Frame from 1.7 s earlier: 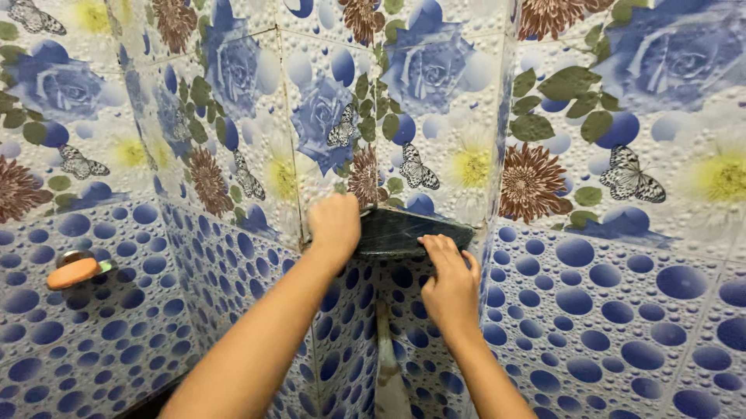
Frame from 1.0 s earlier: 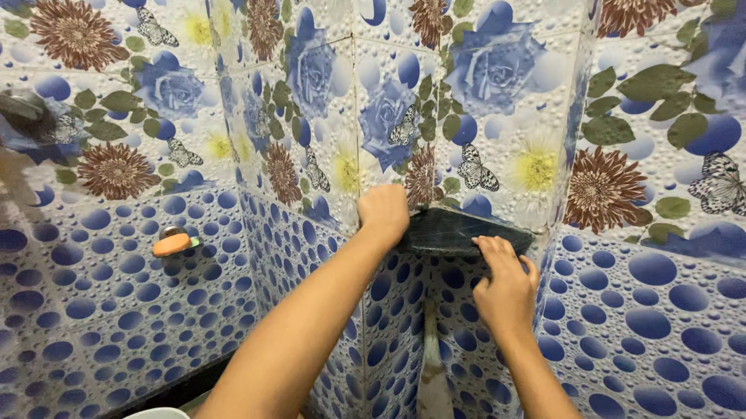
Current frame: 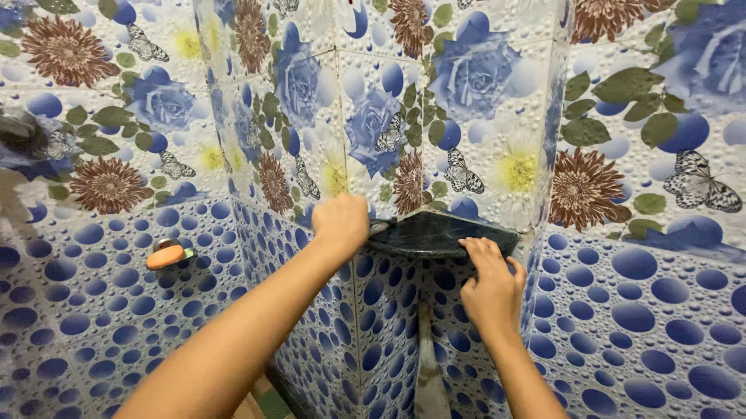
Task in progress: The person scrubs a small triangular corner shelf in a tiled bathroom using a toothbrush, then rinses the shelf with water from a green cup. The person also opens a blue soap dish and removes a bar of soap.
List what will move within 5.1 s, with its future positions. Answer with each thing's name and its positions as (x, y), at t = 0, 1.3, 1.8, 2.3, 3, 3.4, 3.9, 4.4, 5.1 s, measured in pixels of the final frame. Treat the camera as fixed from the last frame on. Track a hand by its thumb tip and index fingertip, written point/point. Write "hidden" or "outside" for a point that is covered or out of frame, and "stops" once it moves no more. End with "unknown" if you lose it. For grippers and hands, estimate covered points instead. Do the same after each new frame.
toothbrush: (374, 228) (362, 232) (361, 235) (388, 232) (413, 256) (385, 261) (374, 266) (367, 266) (377, 273)
left hand: (354, 214)/(353, 214) (346, 229)/(335, 223) (342, 231)/(338, 228) (372, 238)/(370, 237) (393, 274)/(392, 278) (369, 281)/(375, 288) (358, 294)/(366, 296) (353, 298)/(357, 298) (362, 311)/(367, 303)

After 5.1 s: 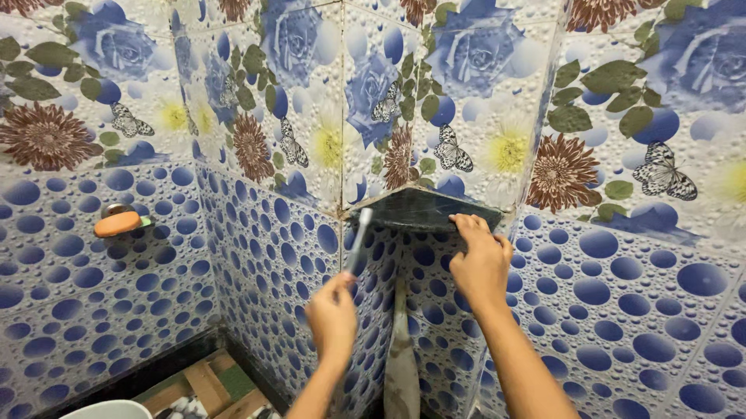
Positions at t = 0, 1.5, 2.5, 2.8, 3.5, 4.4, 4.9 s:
toothbrush: (357, 244) (438, 248) (470, 236) (504, 228) (467, 227) (507, 222) (503, 219)
left hand: (341, 282)/(346, 274) (428, 282)/(430, 285) (367, 229)/(369, 213) stops
right hand: (464, 255)/(453, 217) (435, 257)/(420, 262) (488, 250)/(490, 241) (522, 240)/(526, 242) (492, 239)/(491, 232) (532, 242)/(519, 225) (521, 233)/(517, 217)

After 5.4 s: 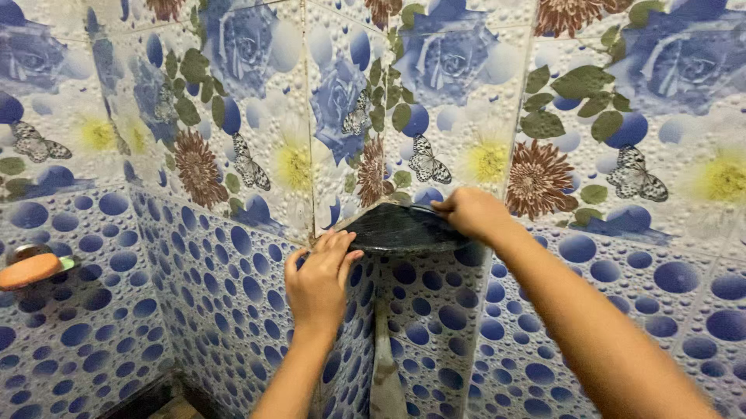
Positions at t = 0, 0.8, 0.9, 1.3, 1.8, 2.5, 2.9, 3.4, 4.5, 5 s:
toothbrush: (429, 207) (409, 204) (413, 208) (497, 234) (442, 268) (417, 294) (395, 275) (363, 266) (389, 223) (422, 208)
left hand: (356, 252)/(349, 235) (359, 252)/(352, 235) (360, 253)/(352, 236) (353, 253)/(350, 235) (352, 252)/(354, 232) (337, 267)/(355, 233) (330, 269)/(354, 233) (318, 277)/(350, 230) (326, 274)/(338, 228) (318, 266)/(341, 227)
right hand: (446, 214)/(439, 207) (428, 212)/(416, 203) (436, 214)/(419, 204) (519, 255)/(509, 237) (464, 310)/(461, 281) (429, 345)/(427, 306) (409, 332)/(408, 292) (382, 317)/(375, 278) (421, 238)/(400, 223) (453, 232)/(440, 213)

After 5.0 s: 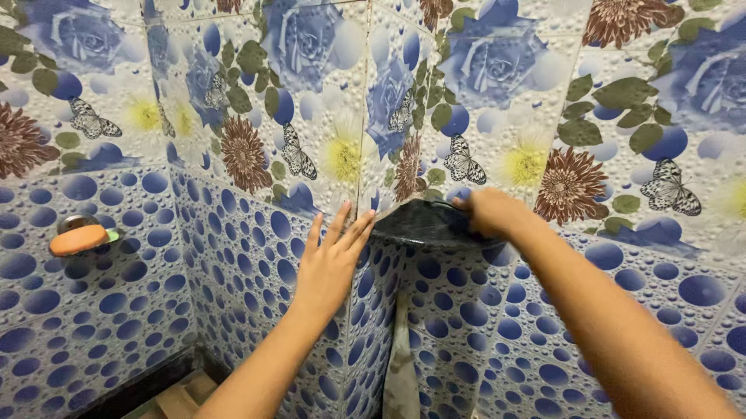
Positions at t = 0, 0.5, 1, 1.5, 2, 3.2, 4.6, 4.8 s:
toothbrush: (445, 204) (439, 197) (515, 222) (426, 223) (414, 222) (475, 232) (431, 228) (453, 225)
left hand: (349, 252)/(373, 216) (353, 249)/(378, 220) (350, 251)/(374, 222) (351, 250)/(375, 221) (345, 251)/(373, 220) (341, 257)/(373, 218) (344, 266)/(374, 219) (341, 266)/(374, 220)
right hand: (474, 228)/(462, 209) (459, 207)/(455, 201) (563, 243)/(532, 223) (459, 243)/(438, 224) (443, 240)/(430, 232) (499, 259)/(484, 238) (460, 255)/(442, 231) (480, 246)/(463, 233)

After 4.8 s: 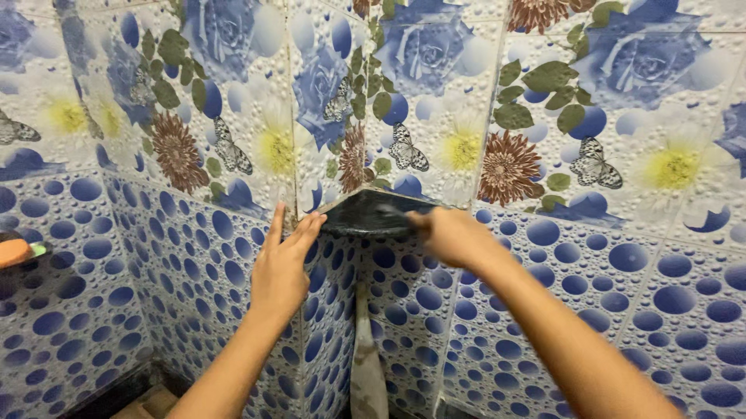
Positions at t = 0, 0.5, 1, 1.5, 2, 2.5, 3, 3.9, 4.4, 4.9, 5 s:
toothbrush: (403, 215) (364, 216) (372, 206) (389, 189) (457, 207) (476, 218) (435, 238) (340, 246) (377, 246) (442, 240) (436, 238)
right hand: (429, 233)/(414, 222) (396, 229)/(378, 215) (406, 214)/(390, 207) (405, 196)/(398, 187) (479, 217)/(465, 204) (498, 234)/(485, 215) (459, 274)/(445, 246) (346, 316)/(354, 258) (374, 311)/(383, 259) (442, 291)/(443, 253) (437, 290)/(439, 250)

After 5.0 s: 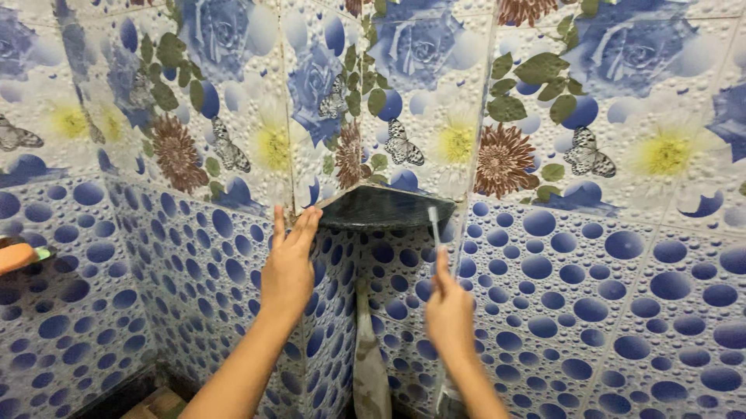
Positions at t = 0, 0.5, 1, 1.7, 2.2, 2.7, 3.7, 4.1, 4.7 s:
toothbrush: (436, 235) (460, 232) (411, 237) (454, 215) (424, 194) (446, 196) (361, 197) (333, 207) (377, 230)
right hand: (438, 286)/(439, 247) (466, 268)/(464, 232) (429, 286)/(422, 246) (488, 249)/(464, 221) (443, 203)/(432, 192) (470, 202)/(461, 193) (380, 216)/(380, 211) (352, 237)/(355, 229) (397, 282)/(394, 236)

